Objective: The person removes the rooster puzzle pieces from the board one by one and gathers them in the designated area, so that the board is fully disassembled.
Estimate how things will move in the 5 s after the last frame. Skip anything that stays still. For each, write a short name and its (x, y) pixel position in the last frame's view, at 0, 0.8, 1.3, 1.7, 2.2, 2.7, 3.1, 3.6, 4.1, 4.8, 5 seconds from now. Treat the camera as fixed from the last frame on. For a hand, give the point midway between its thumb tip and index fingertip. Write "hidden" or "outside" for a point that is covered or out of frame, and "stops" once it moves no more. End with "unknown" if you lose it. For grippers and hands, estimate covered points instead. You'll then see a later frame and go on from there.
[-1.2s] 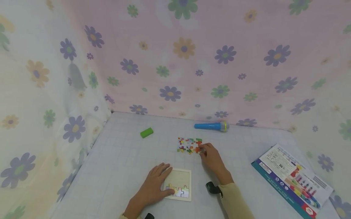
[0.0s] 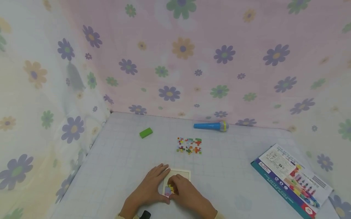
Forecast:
purple and yellow corner puzzle piece: (169, 190) (168, 190) (174, 173) (179, 159) stops
right hand: (171, 193) (172, 193) (178, 174) (182, 160) (183, 164) (177, 196) (177, 196) (176, 196) (177, 196) (177, 193) (178, 191)

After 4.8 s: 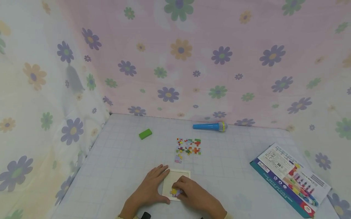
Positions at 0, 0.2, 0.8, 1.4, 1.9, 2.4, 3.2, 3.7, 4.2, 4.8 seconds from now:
yellow and purple edge puzzle piece: (175, 192) (175, 191) (186, 160) stops
purple and green corner puzzle piece: (184, 193) (184, 193) (184, 193) (184, 193) (184, 191) (183, 193) (176, 199) (174, 197) (186, 181) (200, 165)
right hand: (177, 194) (177, 192) (190, 162) (191, 161) (184, 193) (185, 197) (184, 200) (177, 200) (190, 182) (204, 167)

